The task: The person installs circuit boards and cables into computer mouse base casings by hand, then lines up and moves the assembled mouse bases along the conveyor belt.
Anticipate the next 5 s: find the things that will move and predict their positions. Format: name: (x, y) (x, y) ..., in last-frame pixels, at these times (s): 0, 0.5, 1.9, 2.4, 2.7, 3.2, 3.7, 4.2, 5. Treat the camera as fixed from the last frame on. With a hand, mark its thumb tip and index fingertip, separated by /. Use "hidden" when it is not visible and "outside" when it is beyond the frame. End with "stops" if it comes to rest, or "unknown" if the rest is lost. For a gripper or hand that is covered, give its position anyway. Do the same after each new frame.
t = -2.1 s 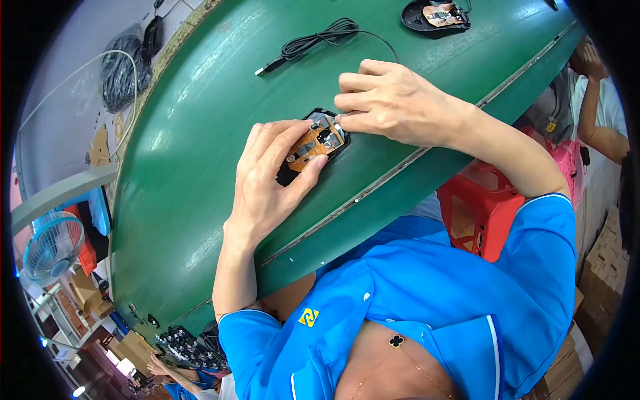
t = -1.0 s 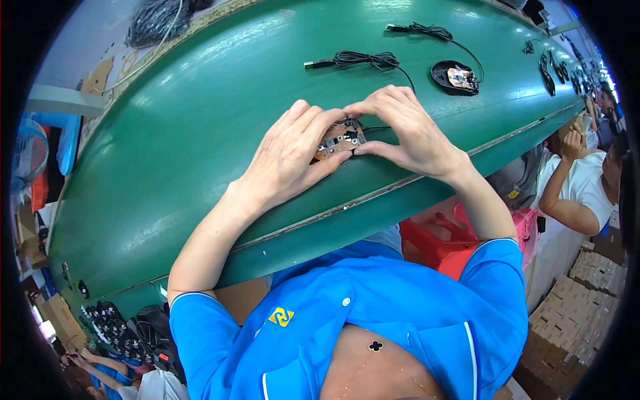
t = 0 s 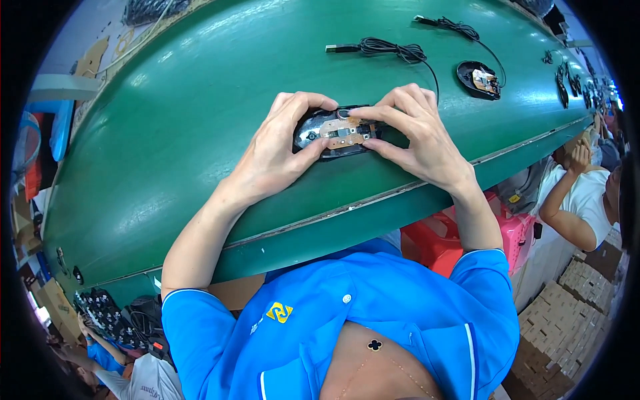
black mouse base casing: (336, 132) (313, 141) (333, 133) (341, 130) (331, 134) (361, 118) (387, 108) (392, 106) (383, 97)
orange circuit board with USB cable: (346, 133) (321, 140) (333, 133) (337, 128) (340, 131) (363, 117) (392, 111) (395, 110) (394, 99)
black mouse base casing: hidden hidden hidden hidden hidden hidden (117, 262) (124, 246) (203, 172)
left hand: (321, 144)/(331, 108) (294, 153)/(303, 115) (318, 143)/(324, 113) (322, 139)/(326, 113) (315, 146)/(313, 108) (341, 150)/(348, 114) (127, 263)/(109, 244) (134, 242)/(120, 220) (202, 168)/(176, 138)
right hand: (370, 142)/(356, 122) (345, 150)/(328, 137) (360, 144)/(339, 132) (362, 144)/(336, 136) (368, 147)/(344, 133) (388, 141)/(369, 116) (416, 129)/(402, 108) (423, 128)/(412, 108) (410, 118)/(401, 95)

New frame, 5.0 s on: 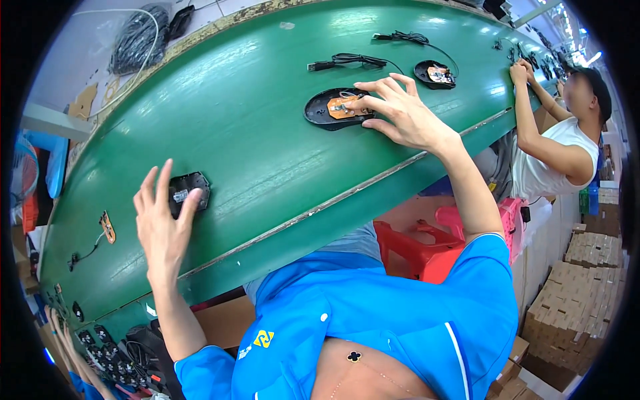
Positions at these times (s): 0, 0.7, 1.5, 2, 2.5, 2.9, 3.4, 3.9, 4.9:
black mouse base casing: (340, 108) (328, 102) stops
orange circuit board with USB cable: (348, 106) (336, 102) stops
black mouse base casing: (188, 193) (185, 193) (175, 199) (198, 203) (198, 203) (198, 203) (198, 203) (225, 179) (236, 177)
orange circuit board with USB cable: (107, 227) (115, 198) (210, 103) (197, 106) (129, 157) (128, 171) (209, 205) (225, 183) (236, 177)
left hand: (188, 194)/(163, 168) (123, 202)/(117, 197) (188, 197)/(179, 169) (223, 160)/(207, 131) (167, 143)/(208, 111) (137, 165)/(182, 129) (235, 233)/(232, 189) (243, 208)/(239, 172) (254, 201)/(246, 167)
right hand: (370, 123)/(356, 104) (283, 163)/(259, 141) (228, 98)/(216, 68) (219, 117)/(209, 84) (200, 100)/(181, 85) (235, 107)/(229, 111) (261, 164)/(253, 160) (275, 171)/(265, 170) (281, 171)/(275, 167)

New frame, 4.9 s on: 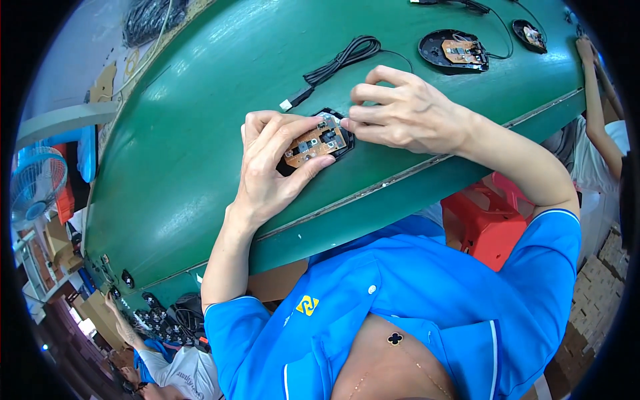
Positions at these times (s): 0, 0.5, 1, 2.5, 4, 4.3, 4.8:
black mouse base casing: (316, 143) (317, 138) (315, 130) (338, 126) (329, 132) (336, 129) (344, 124)
orange circuit board with USB cable: (315, 141) (323, 137) (326, 131) (356, 127) (352, 133) (354, 131) (359, 129)
left hand: (329, 163)/(320, 124) (337, 154)/(330, 117) (330, 153)/(322, 119) (343, 141)/(349, 111) (330, 151)/(332, 113) (336, 149)/(335, 111) (338, 148)/(341, 111)
right hand: (362, 128)/(355, 122) (356, 139)/(335, 114) (359, 141)/(345, 116) (388, 140)/(379, 116) (384, 136)/(354, 125) (384, 135)/(355, 129) (390, 135)/(363, 129)

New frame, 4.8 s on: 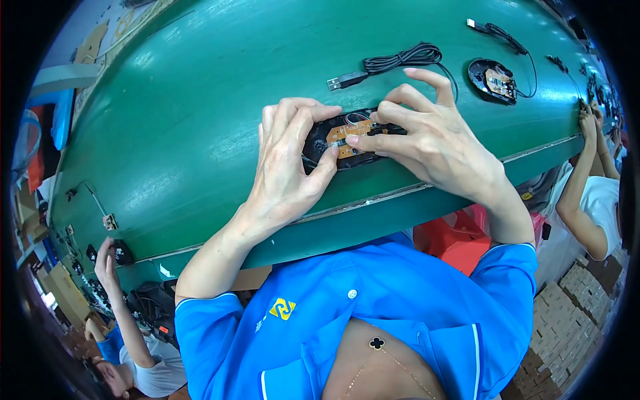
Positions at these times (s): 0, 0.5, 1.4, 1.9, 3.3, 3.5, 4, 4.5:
black mouse base casing: (347, 139) (350, 137) (367, 130) (347, 133) (385, 99) (405, 88) (416, 83) (436, 75)
orange circuit board with USB cable: (353, 138) (360, 134) (368, 128) (355, 131) (397, 98) (416, 88) (426, 85) (443, 76)
black mouse base casing: (122, 252) (122, 252) (122, 252) (122, 252) (122, 252) (122, 252) (122, 252) (111, 289)
left hand: (327, 154)/(338, 115) (330, 150)/(344, 112) (351, 139)/(349, 108) (332, 147)/(333, 107) (340, 150)/(343, 101) (278, 145)/(264, 95) (129, 272)/(103, 253) (149, 249)/(126, 223)
right hand: (383, 150)/(358, 139) (385, 145)/(361, 126) (391, 142)/(373, 131) (375, 141)/(357, 130) (416, 125)/(408, 100) (432, 113)/(425, 88) (441, 108)/(437, 74) (204, 177)/(186, 174)

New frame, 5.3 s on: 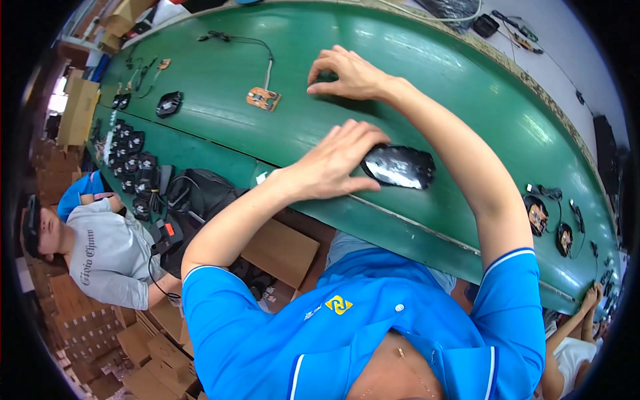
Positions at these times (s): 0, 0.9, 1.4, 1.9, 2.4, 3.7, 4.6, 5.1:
black mouse base casing: (398, 166) (419, 182) (455, 198) (455, 198) (455, 198) (459, 201) (467, 203) (464, 196)
orange circuit board with USB cable: (263, 98) (383, 83) (576, 228) (494, 183) (456, 192) (455, 202) (467, 205) (467, 197)
left hand: (370, 183)/(381, 143) (378, 97)/(375, 75) (546, 233)/(573, 206) (472, 204)/(502, 175) (431, 204)/(460, 183) (435, 212)/(462, 195) (446, 216)/(472, 196) (445, 203)/(469, 187)
right hand: (311, 90)/(311, 83) (436, 209)/(435, 163) (507, 193)/(516, 159) (507, 192)/(503, 185) (472, 205)/(471, 203) (469, 217)/(469, 212) (460, 225)/(472, 202) (461, 219)/(472, 198)

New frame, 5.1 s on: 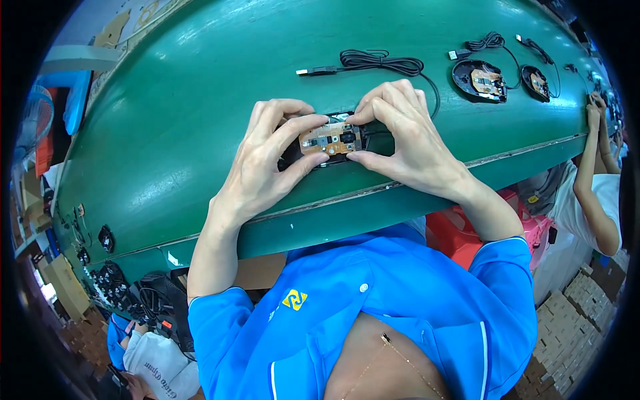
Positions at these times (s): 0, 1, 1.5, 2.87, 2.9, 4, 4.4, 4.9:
black mouse base casing: (324, 141) (323, 138) (337, 135) (343, 135) (342, 134) (352, 131) (358, 131) (366, 130)
orange circuit board with USB cable: (330, 138) (337, 136) (341, 135) (355, 132) (354, 132) (362, 129) (366, 127) (375, 128)
left hand: (320, 156)/(330, 120) (309, 148)/(314, 122) (327, 145)/(330, 113) (327, 144)/(326, 137) (328, 144)/(325, 138) (340, 146)/(341, 132) (343, 150)/(349, 111) (345, 159)/(346, 99)
right hand: (359, 154)/(351, 125) (367, 143)/(336, 131) (368, 144)/(342, 132) (379, 143)/(357, 130) (379, 144)/(358, 131) (384, 152)/(363, 126) (384, 151)/(364, 125) (384, 149)/(363, 118)

